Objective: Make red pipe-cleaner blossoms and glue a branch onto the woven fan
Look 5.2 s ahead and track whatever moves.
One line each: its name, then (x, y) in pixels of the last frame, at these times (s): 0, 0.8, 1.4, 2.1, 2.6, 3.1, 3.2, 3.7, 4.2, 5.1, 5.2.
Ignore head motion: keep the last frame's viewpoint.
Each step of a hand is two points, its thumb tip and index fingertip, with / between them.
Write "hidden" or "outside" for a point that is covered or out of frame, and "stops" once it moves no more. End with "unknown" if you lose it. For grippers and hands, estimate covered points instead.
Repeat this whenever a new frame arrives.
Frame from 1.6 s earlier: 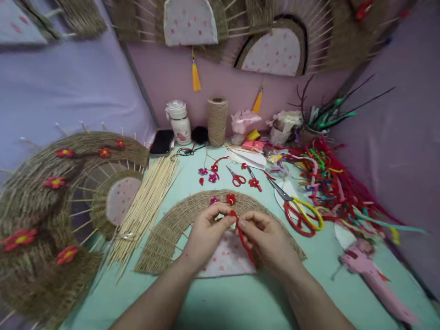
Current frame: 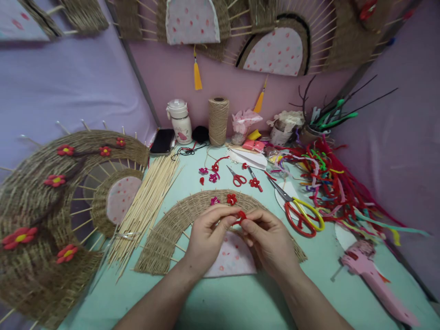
left hand: (233, 215)/(240, 209) (232, 215)/(238, 216) (232, 219)/(232, 226) (240, 224)/(234, 221) (240, 218)/(237, 221) (237, 216)/(236, 218) (239, 217)/(237, 213) (244, 222)/(238, 214) (243, 222)/(236, 218) (242, 221)/(241, 220) (242, 221)/(241, 221)
right hand: (241, 219)/(245, 222) (241, 217)/(242, 225) (238, 219)/(240, 229) (240, 220)/(242, 230) (242, 218)/(244, 228) (240, 221)/(241, 229) (243, 217)/(242, 225) (242, 220)/(243, 228) stops

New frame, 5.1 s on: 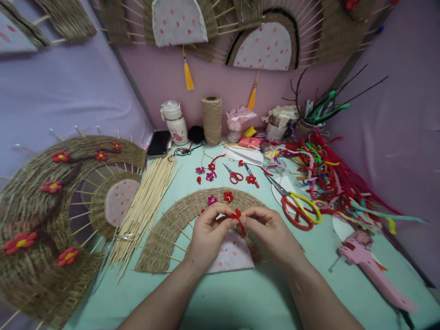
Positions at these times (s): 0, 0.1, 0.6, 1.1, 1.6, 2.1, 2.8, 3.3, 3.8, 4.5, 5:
red pipe-cleaner blossom: (238, 217) (238, 218) (237, 215) (237, 214) (236, 216) (230, 213) (234, 213) (234, 215) (234, 212) (235, 216) (236, 217)
left hand: (236, 217)/(235, 216) (236, 217)/(235, 217) (238, 216)/(235, 215) (234, 217)/(234, 214) (236, 218)/(237, 212) (229, 211)/(225, 209) (233, 218)/(229, 216) (233, 220)/(234, 218) (233, 219)/(233, 219) (235, 219)/(234, 217) (235, 218)/(236, 214)
right hand: (239, 217)/(239, 225) (240, 218)/(239, 226) (240, 215)/(241, 223) (240, 216)/(240, 224) (239, 220)/(240, 228) (242, 211)/(240, 208) (236, 214)/(233, 212) (236, 219)/(231, 218) (239, 215)/(234, 211) (239, 218)/(234, 219) (239, 218)/(236, 220)

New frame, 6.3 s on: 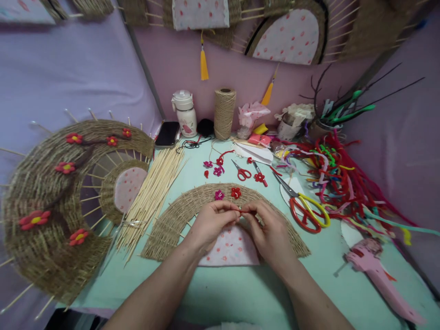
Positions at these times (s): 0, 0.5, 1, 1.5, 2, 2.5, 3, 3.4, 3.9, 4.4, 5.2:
red pipe-cleaner blossom: (241, 211) (242, 212) (243, 208) (240, 199) (244, 203) (240, 206) (239, 205) (240, 201) (240, 203) (240, 206) (239, 209)
left hand: (242, 215)/(240, 211) (240, 216)/(240, 213) (242, 206)/(240, 205) (236, 202)/(242, 201) (239, 204)/(242, 203) (236, 209)/(240, 206) (240, 208)/(239, 194) (242, 203)/(241, 199) (244, 205)/(239, 203) (246, 209)/(241, 205) (242, 207)/(240, 209)
right hand: (246, 211)/(242, 215) (243, 214)/(242, 217) (248, 212)/(240, 202) (239, 199)/(240, 203) (243, 203)/(243, 204) (242, 209)/(241, 211) (244, 205)/(243, 209) (244, 202)/(244, 208) (247, 201)/(244, 200) (244, 204)/(243, 206) (245, 207)/(242, 208)

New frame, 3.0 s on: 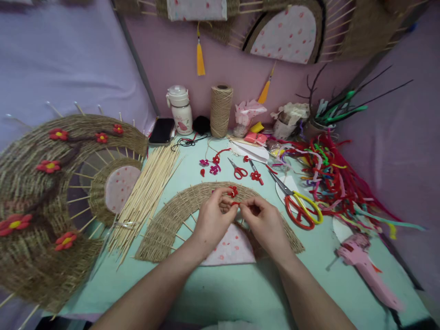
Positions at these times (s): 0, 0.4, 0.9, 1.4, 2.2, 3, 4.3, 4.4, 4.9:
left hand: (237, 207)/(236, 193) (240, 202)/(239, 198) (241, 204)/(237, 202) (243, 208)/(238, 204) (240, 206)/(237, 208) (242, 208)/(243, 206) (237, 205)/(237, 200) (236, 205)/(237, 202) (239, 209)/(242, 207)
right hand: (241, 204)/(240, 208) (241, 201)/(241, 207) (244, 200)/(242, 198) (241, 203)/(240, 205) (243, 206)/(240, 207) (245, 206)/(245, 212) (241, 205)/(237, 204) (240, 205)/(237, 204) (243, 209)/(243, 208)

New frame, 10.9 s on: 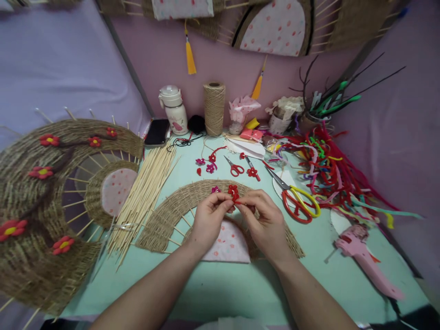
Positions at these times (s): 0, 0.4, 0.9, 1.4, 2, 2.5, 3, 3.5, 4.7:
left hand: (234, 201)/(233, 201) (235, 201)/(231, 198) (235, 201)/(230, 198) (236, 202)/(233, 201) (236, 202)/(233, 201) (233, 204)/(237, 201) (240, 207)/(241, 207) (239, 207)/(240, 206) (234, 199)/(231, 199)
right hand: (241, 203)/(236, 203) (240, 204)/(233, 205) (238, 206)/(234, 207) (239, 207)/(233, 207) (242, 201)/(241, 199) (241, 202)/(243, 209) (240, 200)/(243, 207) (241, 203)/(246, 209) (239, 203)/(234, 200)

